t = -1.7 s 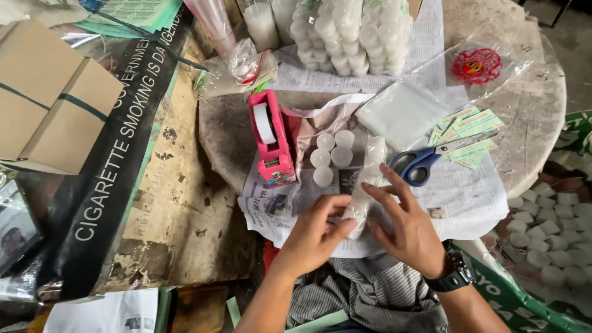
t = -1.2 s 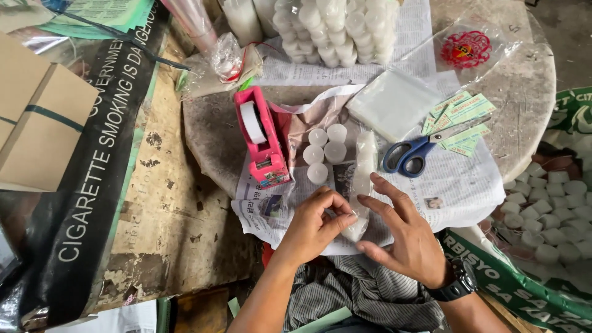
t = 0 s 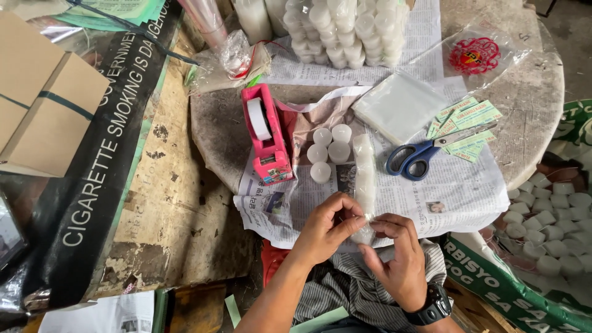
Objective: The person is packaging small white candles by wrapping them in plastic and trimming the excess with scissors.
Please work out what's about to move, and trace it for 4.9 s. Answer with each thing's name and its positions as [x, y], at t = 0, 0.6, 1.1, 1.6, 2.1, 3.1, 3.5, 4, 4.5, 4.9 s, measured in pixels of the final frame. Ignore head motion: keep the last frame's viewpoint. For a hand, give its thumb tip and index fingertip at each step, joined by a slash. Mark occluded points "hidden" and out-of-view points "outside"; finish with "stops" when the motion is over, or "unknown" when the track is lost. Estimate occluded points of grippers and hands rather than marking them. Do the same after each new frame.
left hand: [365, 219]/[359, 216] [364, 213]/[355, 211] [362, 212]/[351, 204] [363, 210]/[349, 204] [252, 156]/[243, 155] [253, 157]/[246, 146] [263, 164]/[265, 166] [265, 172]/[267, 176] [274, 178]/[273, 179] [263, 184]/[262, 184]

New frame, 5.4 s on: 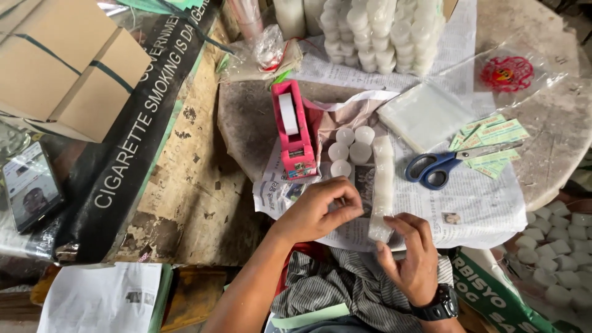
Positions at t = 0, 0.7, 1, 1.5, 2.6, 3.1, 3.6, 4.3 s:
left hand: [361, 210]/[357, 210] [387, 212]/[376, 206] [387, 212]/[374, 198] [379, 213]/[365, 206] [380, 203]/[369, 209] [363, 193]/[365, 192] [376, 234]/[370, 198] [383, 246]/[369, 199]
right hand: [381, 243]/[391, 219] [381, 241]/[392, 219] [382, 242]/[396, 220] [381, 241]/[394, 219] [375, 242]/[387, 202] [379, 247]/[402, 202] stops

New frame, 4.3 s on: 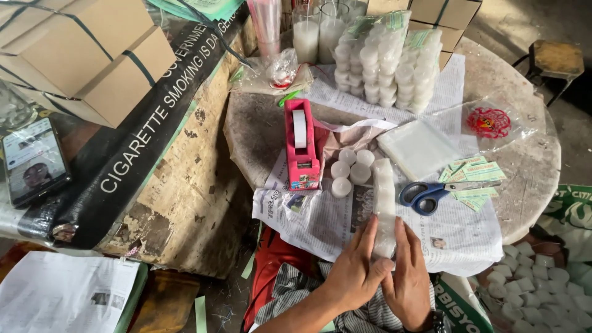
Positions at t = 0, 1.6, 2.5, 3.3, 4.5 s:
plastic pack of white candles: [385, 209] [379, 202] [431, 54] [419, 61] [419, 61]
plastic pack of white candles: [384, 44] [384, 44] [384, 44] [384, 44] [414, 17]
left hand: [388, 257]/[372, 215] [399, 197]/[400, 155] [273, 186]/[262, 158] [377, 60]/[370, 35] [425, 17]/outside
right hand: [382, 261]/[402, 220] [412, 225]/[427, 199] [439, 29]/[452, 29] [462, 25]/[469, 10] [495, 147]/[490, 126]

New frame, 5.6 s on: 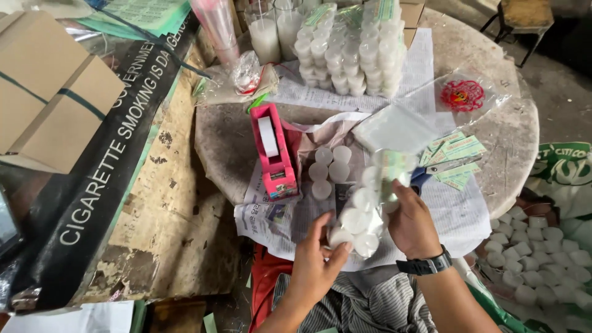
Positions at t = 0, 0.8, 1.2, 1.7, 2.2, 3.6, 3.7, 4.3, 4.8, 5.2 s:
left hand: [350, 244]/[333, 212] [367, 243]/[361, 217] [379, 229]/[372, 227] [380, 228]/[367, 220] [378, 222]/[368, 219] [278, 170]/[279, 168] [283, 178]/[285, 176] [285, 184]/[283, 186] [345, 217]/[342, 215] [382, 227]/[374, 225]
right hand: [394, 181]/[381, 176] [372, 262]/[384, 225] [376, 258]/[388, 234] stops

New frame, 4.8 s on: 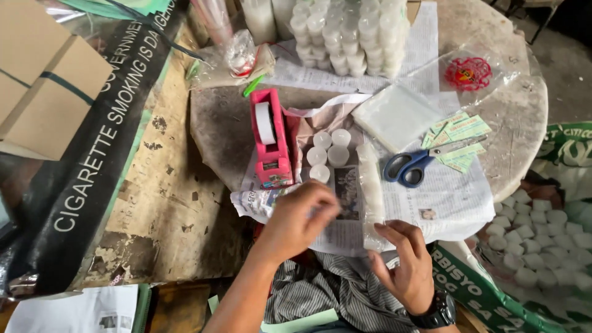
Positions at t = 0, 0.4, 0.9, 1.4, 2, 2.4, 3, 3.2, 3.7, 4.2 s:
plastic pack of white candles: [372, 196] [370, 187] [370, 183] [370, 193] stops
left hand: [334, 207]/[332, 205] [374, 216]/[366, 215] [373, 214]/[367, 210] [372, 217]/[361, 203] [366, 214]/[364, 205] [368, 209]/[364, 203] [363, 206]/[361, 203] [363, 205]/[365, 202] [379, 251]/[358, 200] [387, 245]/[361, 201]
right hand: [371, 251]/[380, 226] [369, 249]/[377, 225] [370, 249]/[378, 225] [370, 248]/[379, 225] [370, 250]/[378, 216] [367, 250]/[381, 211] [364, 247]/[375, 202] [365, 244]/[377, 197] [370, 241]/[389, 200] [375, 237]/[392, 200]

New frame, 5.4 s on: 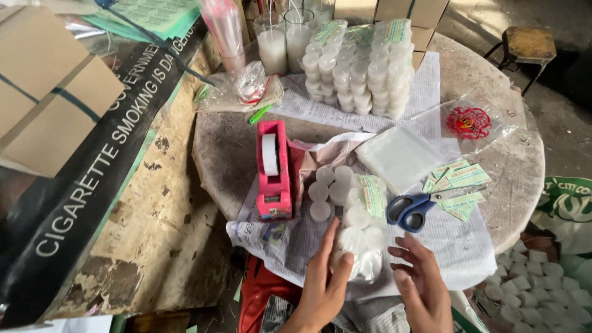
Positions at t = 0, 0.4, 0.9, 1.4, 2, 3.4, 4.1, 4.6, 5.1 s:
plastic pack of white candles: [363, 228] [386, 179] [368, 34] [344, 32] [352, 26] [356, 67] stops
plastic pack of white candles: [323, 49] [323, 49] [323, 49] [323, 49] [325, 44] [356, 213] [365, 229] stops
left hand: [351, 254]/[339, 218] [357, 230]/[346, 180] [286, 89]/[281, 72] [305, 57]/[293, 51] [328, 44]/[312, 35] [350, 236]/[343, 214] [346, 276]/[350, 251] [348, 268]/[346, 258] [353, 275]/[351, 261]
right hand: [398, 271]/[404, 235] [405, 197]/[410, 172] [386, 33]/[385, 18] [359, 23]/[357, 8] [338, 69]/[342, 41] [371, 256]/[379, 219] [353, 289]/[365, 253] [355, 288]/[360, 263] [356, 289]/[363, 261]

